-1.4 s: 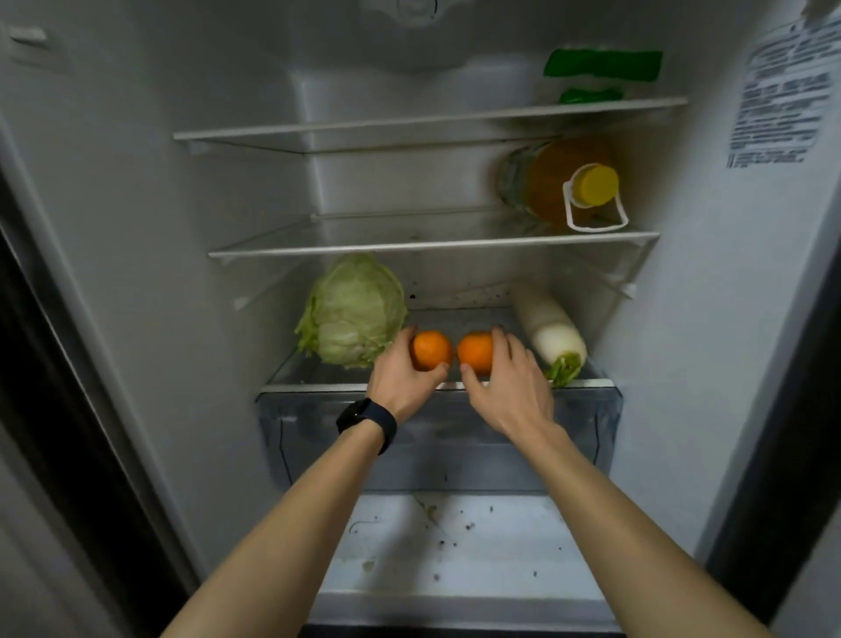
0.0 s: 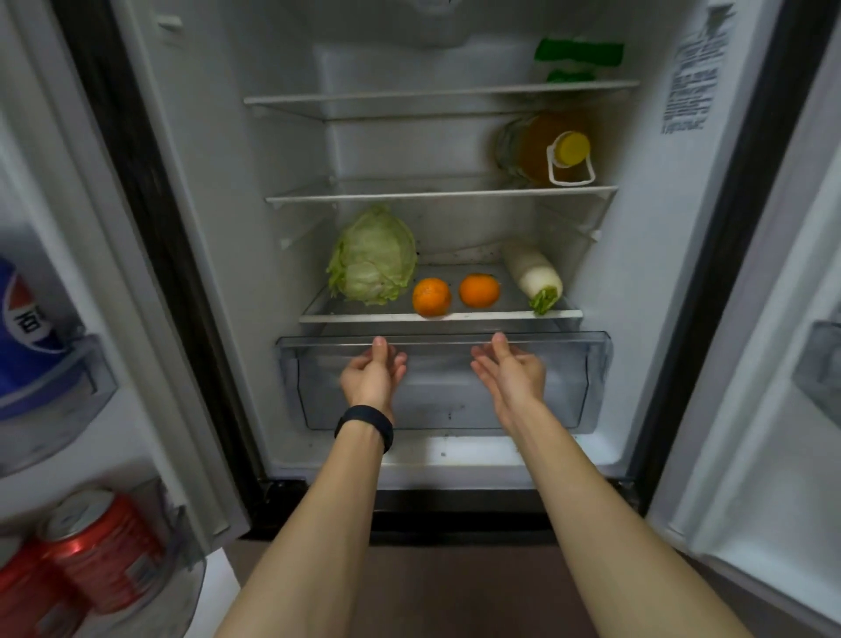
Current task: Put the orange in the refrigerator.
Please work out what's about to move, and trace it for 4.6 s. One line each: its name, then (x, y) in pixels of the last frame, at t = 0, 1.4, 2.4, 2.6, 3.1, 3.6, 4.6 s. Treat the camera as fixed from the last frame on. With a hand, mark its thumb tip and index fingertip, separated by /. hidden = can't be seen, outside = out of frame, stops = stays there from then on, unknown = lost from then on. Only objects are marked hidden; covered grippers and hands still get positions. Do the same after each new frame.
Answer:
orange: (431, 297) (431, 297) (394, 321) (363, 362) (375, 357) (376, 361) (217, 616)
orange: (480, 291) (480, 291) (456, 279) (429, 341) (406, 359) (406, 361) (280, 622)
clear plastic fridge drawer: (444, 383) (437, 457) stops
left hand: (382, 342)/(383, 352) (403, 316)/(390, 299) (401, 333)/(405, 305) (376, 375)/(375, 353) (380, 381)/(375, 348) (376, 385)/(371, 355) outside
right hand: (496, 337)/(488, 345) (477, 327)/(474, 316) (434, 282)/(456, 267) (406, 340)/(437, 344) (403, 377)/(412, 345) (409, 385)/(417, 338) outside

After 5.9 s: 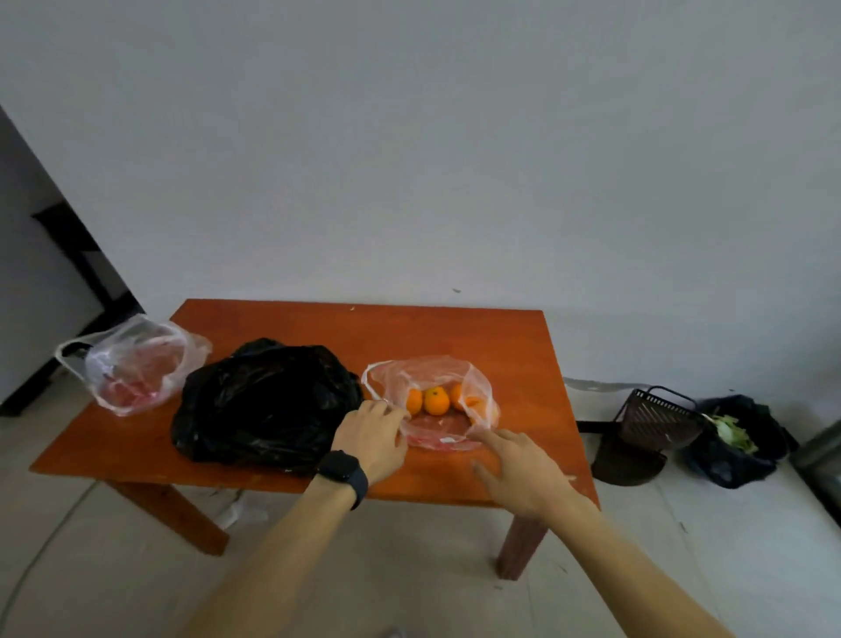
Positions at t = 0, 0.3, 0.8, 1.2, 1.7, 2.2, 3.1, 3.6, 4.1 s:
orange: (411, 401) (411, 401) (410, 395) (410, 372) (513, 384) outside hidden hidden hidden
orange: (436, 400) (436, 400) (431, 396) (440, 373) (568, 434) hidden hidden hidden hidden
left hand: (406, 429)/(410, 409) (401, 395)/(405, 394) (407, 407)/(412, 374) (412, 382)/(417, 353) (517, 412)/(526, 363) outside unknown
right hand: (471, 457)/(467, 430) (433, 400)/(430, 393) (431, 396)/(437, 377) (431, 378)/(445, 361) (541, 441)/(578, 410) unknown

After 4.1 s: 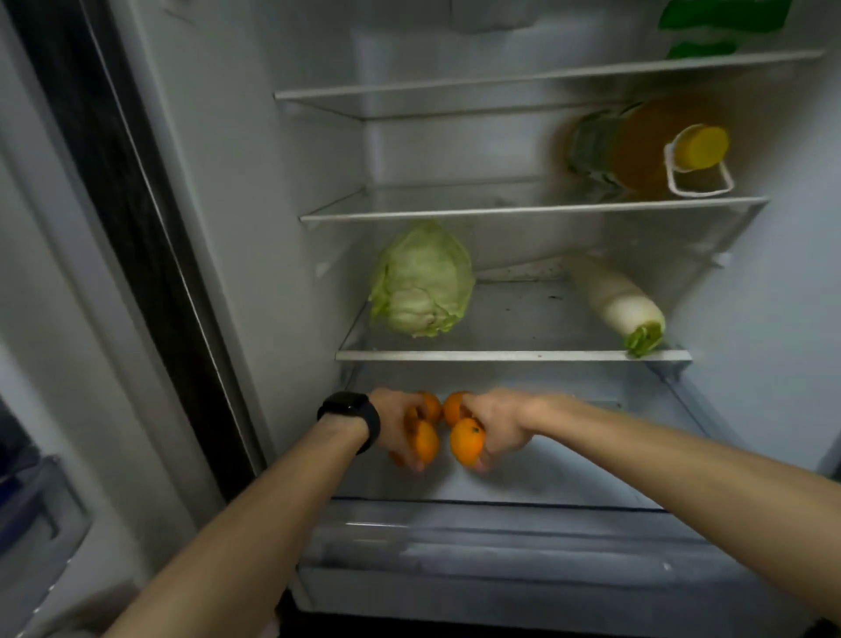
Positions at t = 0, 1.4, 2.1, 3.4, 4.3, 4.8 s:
left hand: (426, 467)/(431, 416) (320, 628)/(324, 544) unknown
right hand: (480, 466)/(465, 423) (410, 568)/(399, 520) unknown

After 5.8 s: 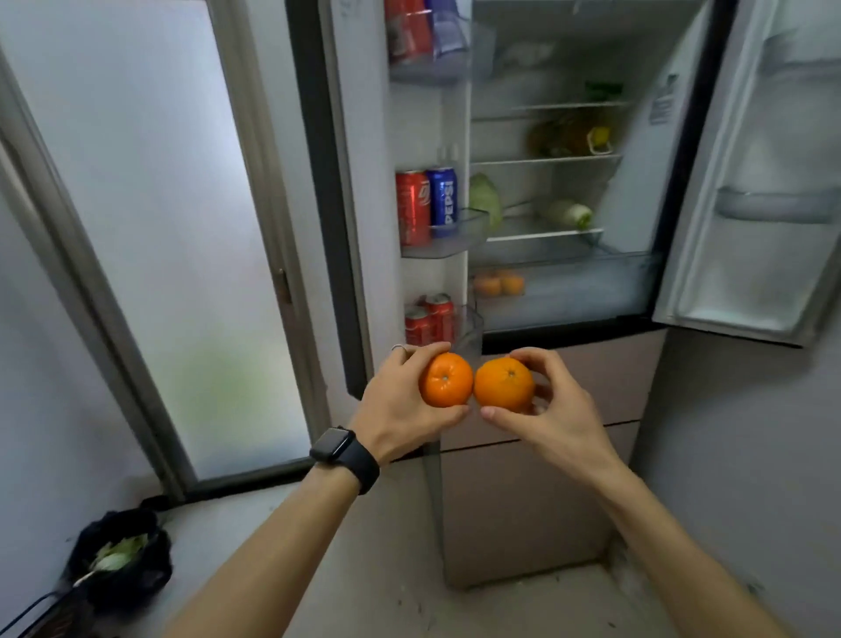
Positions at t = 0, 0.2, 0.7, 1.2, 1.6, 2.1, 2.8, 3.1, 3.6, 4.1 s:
orange: (447, 380) (522, 315) (550, 208) (515, 251) (502, 288) (499, 300) (526, 271) hidden hidden hidden
orange: (503, 385) (581, 315) (597, 207) (553, 236) (533, 273) (529, 283) (541, 279) stops
clear plastic fridge drawer: (565, 295) (565, 295) (565, 295) (565, 295) (565, 295) (565, 295) (565, 295) (564, 289) (561, 288) (546, 265)
left hand: (470, 408)/(448, 342) (543, 341)/(523, 281) (563, 226)/(543, 194) (524, 259)/(511, 241) (509, 282)/(509, 276) (505, 294)/(502, 287) (535, 237)/(524, 230) (552, 271)/(540, 256) (538, 269)/(536, 250) (527, 253)/(517, 232)
right hand: (481, 415)/(508, 356) (555, 344)/(582, 294) (579, 224)/(597, 190) (546, 252)/(539, 234) (538, 278)/(518, 278) (535, 292)/(512, 289) (573, 234)/(570, 228) (577, 272)/(580, 253) (579, 264)/(578, 253) (557, 249)/(557, 233)

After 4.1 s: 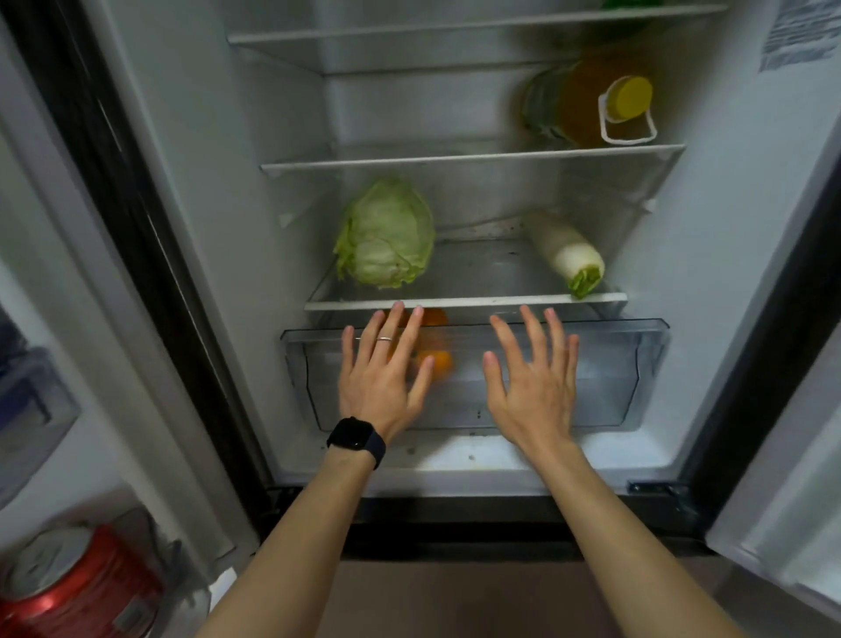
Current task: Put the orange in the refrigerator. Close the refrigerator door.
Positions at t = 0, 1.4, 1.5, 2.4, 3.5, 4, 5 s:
clear plastic fridge drawer: (473, 378) (386, 397) stops
fridge door with empty bins and one paper sheet: (795, 474) (795, 474) (795, 474) outside (720, 195) (676, 171) (655, 241)
left hand: (427, 357)/(412, 309) (582, 505)/(572, 416) (702, 563)/(683, 449) outside outside (556, 350)/(565, 248) outside
right hand: (493, 352)/(501, 316) (780, 583)/(762, 482) outside outside outside/(817, 521) (525, 489)/(571, 390) outside

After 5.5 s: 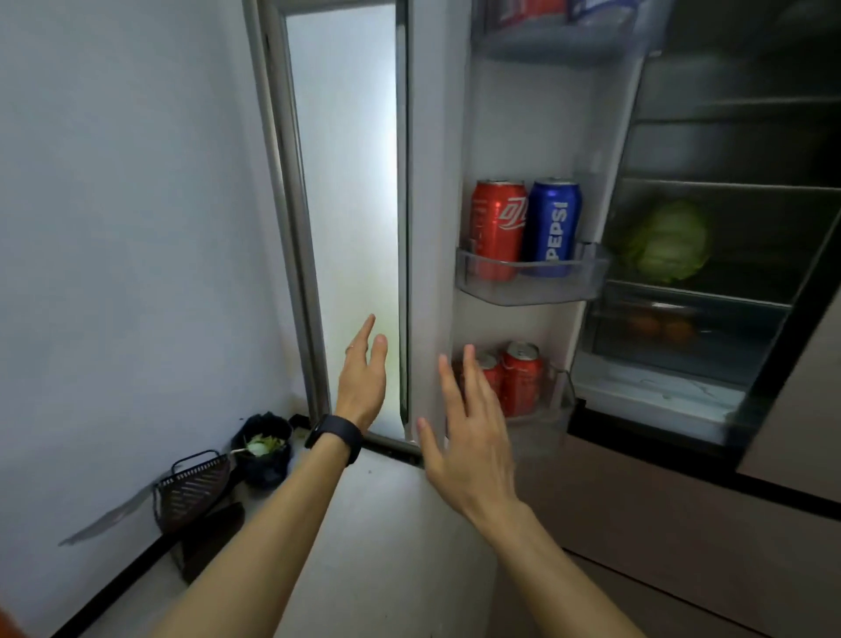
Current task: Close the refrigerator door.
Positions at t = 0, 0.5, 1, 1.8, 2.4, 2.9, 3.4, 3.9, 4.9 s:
fridge door with soda cans and torn papers: (519, 210) (509, 235) (569, 299) (709, 207) (738, 195) (730, 209) (712, 212) (698, 208) (698, 219)
left hand: (381, 335)/(374, 315) (399, 329)/(399, 320) (475, 424)/(473, 388) (823, 349)/(826, 261) outside outside outside outside outside
right hand: (420, 419)/(448, 354) (422, 415)/(436, 363) (550, 474)/(613, 421) (707, 439)/(794, 399) (738, 425)/outside (733, 421)/outside (740, 417)/(840, 359) (753, 405)/outside (827, 418)/outside

